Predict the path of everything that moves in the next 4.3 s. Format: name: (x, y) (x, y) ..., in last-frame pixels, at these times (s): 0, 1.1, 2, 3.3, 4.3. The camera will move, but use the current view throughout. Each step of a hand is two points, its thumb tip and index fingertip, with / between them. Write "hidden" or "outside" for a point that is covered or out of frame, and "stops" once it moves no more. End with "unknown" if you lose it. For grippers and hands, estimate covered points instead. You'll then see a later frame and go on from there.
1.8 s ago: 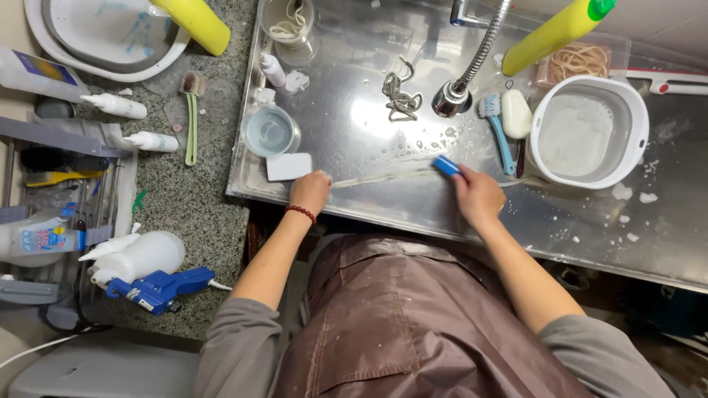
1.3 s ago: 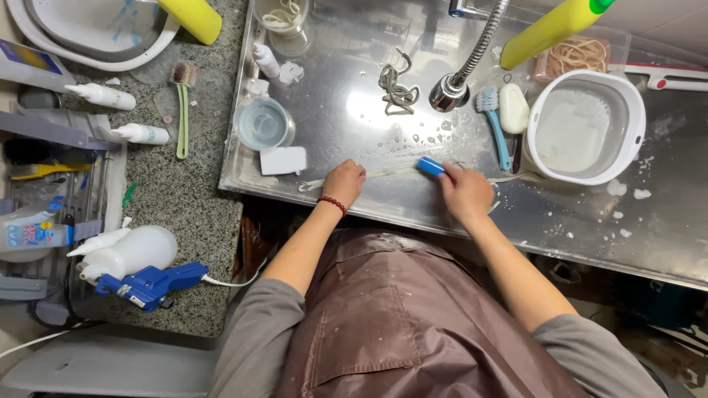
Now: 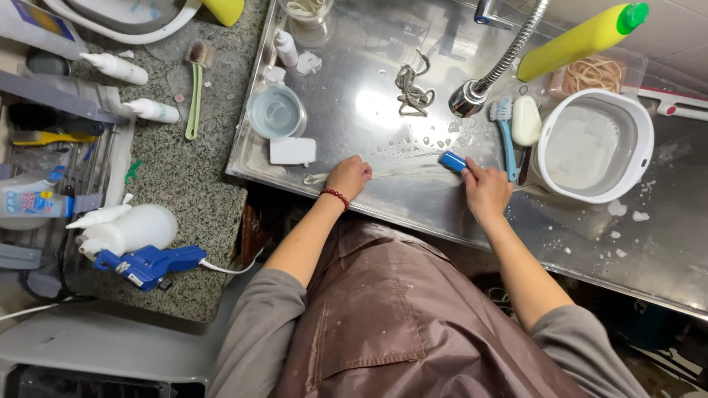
blue scrub brush with red handle: (457, 164) (406, 173) (408, 180) (417, 181) (409, 182)
flat white shoelace: (412, 169) (432, 169) (378, 177) (391, 178) (385, 179)
left hand: (369, 176)/(369, 176) (377, 180)/(377, 177) (351, 177)/(351, 177) (382, 178)/(379, 176) (377, 183)/(374, 183)
right hand: (456, 174)/(457, 163) (414, 183)/(416, 171) (422, 189)/(425, 178) (430, 186)/(435, 175) (419, 186)/(431, 186)

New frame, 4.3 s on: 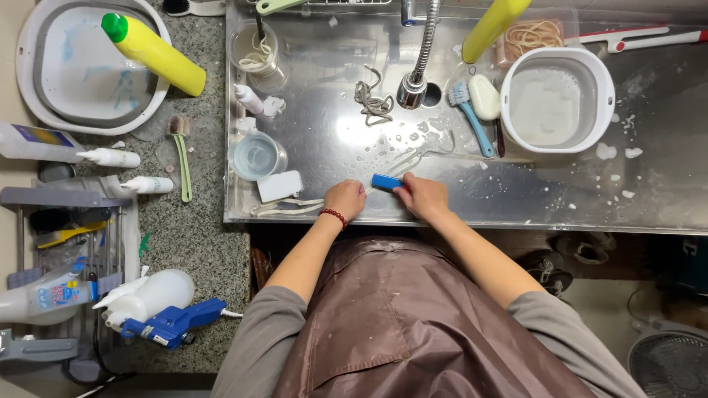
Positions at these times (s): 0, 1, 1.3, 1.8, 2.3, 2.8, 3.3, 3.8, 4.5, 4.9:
blue scrub brush with red handle: (391, 184) (419, 173) (453, 160) (459, 167) (426, 180) (461, 168) (480, 165) (435, 173) (450, 170) (437, 177)
flat white shoelace: (370, 188) (374, 191) (380, 187) (381, 186) (392, 183) stops
left hand: (364, 194)/(361, 195) (346, 201)/(348, 203) (342, 202)/(342, 201) (343, 195)/(345, 193) (383, 193)/(382, 190) (384, 192)/(381, 188) (381, 192)/(380, 189) stops
right hand: (401, 184)/(412, 181) (421, 180)/(431, 180) (453, 168)/(465, 166) (456, 175)/(470, 173) (436, 184)/(448, 182) (460, 173)/(466, 172) (482, 167)/(488, 165) (443, 177)/(447, 172) (463, 172)/(471, 170) (442, 181)/(448, 175)

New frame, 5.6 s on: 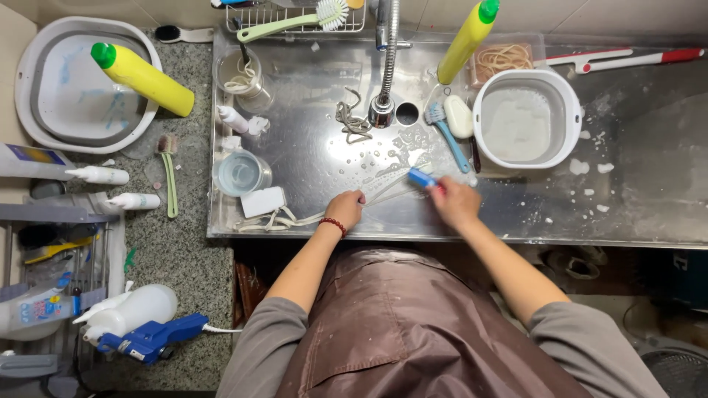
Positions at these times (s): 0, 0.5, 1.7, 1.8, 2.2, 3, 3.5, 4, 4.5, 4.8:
blue scrub brush with red handle: (426, 180) (423, 183) (438, 169) (421, 182) (414, 180) (476, 190) (480, 178) (434, 161) (423, 164) (466, 162)
flat white shoelace: (374, 195) (374, 196) (373, 197) (374, 196) (375, 196) (355, 207) (410, 189) (395, 178) (383, 175) (398, 170)
left hand: (358, 206)/(361, 203) (359, 206)/(362, 203) (356, 205)/(358, 203) (357, 204)/(359, 203) (360, 203)/(362, 202) (417, 179)/(416, 173) (439, 170)/(432, 171) (370, 133)/(365, 139) (338, 132)/(332, 143) (301, 121)/(298, 133)
right hand: (428, 187)/(438, 184) (425, 191)/(433, 189) (438, 176)/(448, 175) (429, 185)/(438, 183) (417, 186)/(425, 183) (476, 198)/(484, 198) (476, 189)/(471, 192) (411, 185)/(425, 181) (401, 199)/(417, 186) (441, 187)/(456, 182)

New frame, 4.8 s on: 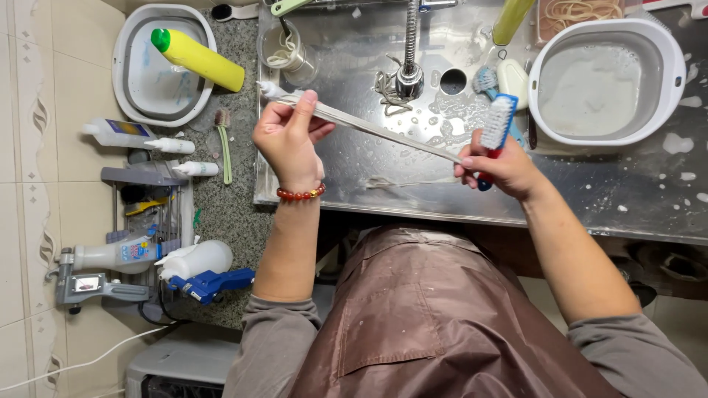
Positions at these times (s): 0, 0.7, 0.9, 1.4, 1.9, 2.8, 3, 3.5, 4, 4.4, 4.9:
blue scrub brush with red handle: (496, 134) (465, 150) (415, 152) (431, 149) (429, 145) (398, 155) (406, 152) (477, 151) (450, 154) (468, 153) (486, 158)
flat white shoelace: (412, 143) (428, 155) (441, 155) (406, 143) (408, 152) (434, 145) (455, 143) (431, 157) (421, 160) (424, 161) (425, 167)
left hand: (307, 93)/(306, 105) (344, 153)/(341, 156) (339, 162)/(322, 148) (356, 178)/(361, 161) (361, 185)/(363, 165) (349, 171)/(352, 171) (348, 174)/(351, 173) (336, 177)/(341, 175) (326, 179)/(333, 180) (322, 179)/(327, 178) (317, 180)/(318, 182)
right hand: (465, 162)/(484, 157) (464, 162)/(476, 152) (410, 169)/(417, 142) (433, 157)/(434, 143) (433, 152)/(438, 136) (402, 162)/(405, 152) (416, 158)/(417, 147) (481, 157)/(484, 147) (458, 159)/(461, 148) (471, 158)/(474, 148) (488, 164)/(491, 154)

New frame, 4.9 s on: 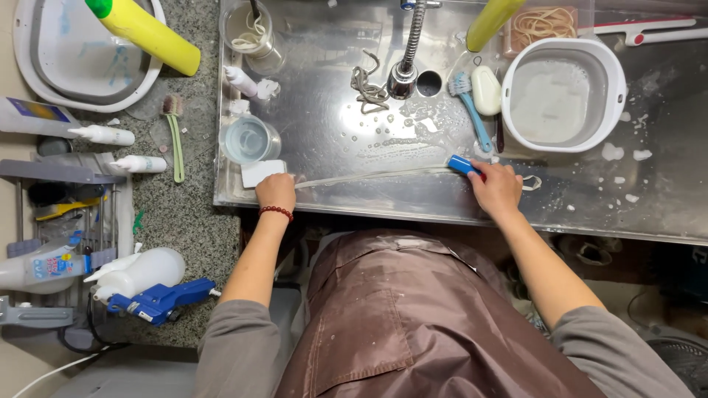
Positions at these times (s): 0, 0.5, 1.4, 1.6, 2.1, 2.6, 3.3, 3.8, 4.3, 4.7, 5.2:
blue scrub brush with red handle: (465, 167) (451, 171) (471, 163) (422, 176) (413, 175) (451, 157) (409, 165) (425, 172) (407, 179) (395, 179) (400, 183)
flat white shoelace: (403, 172) (405, 176) (393, 174) (391, 177) (386, 175) (391, 173) (387, 177) (401, 166) (409, 158) (409, 156) (402, 165)
left hand: (289, 185)/(291, 187) (372, 180)/(371, 179) (332, 182)/(330, 181) (333, 183)/(331, 181) (375, 178)/(373, 170) (373, 179)/(370, 179) (377, 184)/(380, 180) (375, 178)/(406, 173) (375, 190)/(410, 160) stops
right hand: (467, 174)/(469, 164) (451, 179)/(454, 168) (474, 171)/(478, 162) (437, 180)/(441, 170) (417, 182)/(421, 172) (453, 167)/(459, 157) (412, 173)/(416, 163) (426, 181)/(431, 169) (411, 189)/(414, 177) (401, 189)/(401, 178) (408, 190)/(406, 178)

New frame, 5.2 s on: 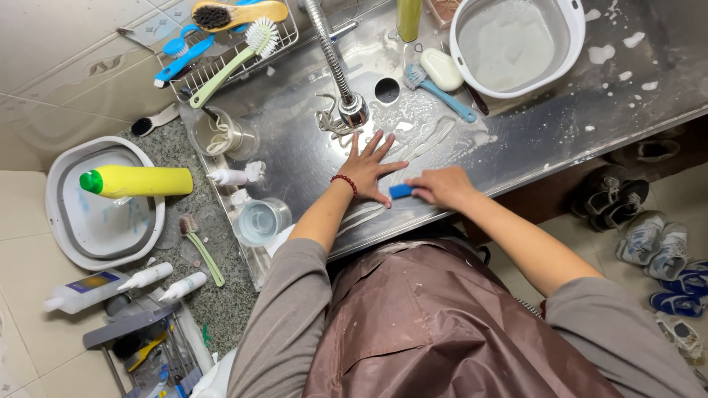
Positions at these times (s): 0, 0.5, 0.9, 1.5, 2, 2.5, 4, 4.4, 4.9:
blue scrub brush with red handle: (405, 191) (409, 172) (411, 172) (432, 167) (420, 183) (409, 186) (451, 154) (430, 159) (421, 171)
flat white shoelace: (397, 175) (395, 185) (395, 188) (396, 183) (397, 188) (400, 198) (409, 183) (402, 185) (395, 187)
left hand: (385, 213)/(407, 164) (385, 214)/(407, 163) (387, 215)/(407, 163) (388, 213)/(411, 158) (385, 207)/(398, 182) (388, 212)/(410, 175) (409, 222)/(409, 196) (409, 221)/(400, 196) (415, 229)/(396, 197)
right hand: (414, 194)/(408, 184) (416, 180)/(414, 169) (419, 180)/(415, 168) (438, 176)/(438, 161) (427, 192)/(425, 178) (417, 193)/(414, 181) (453, 163)/(457, 147) (435, 166)/(435, 154) (428, 178)/(425, 166)

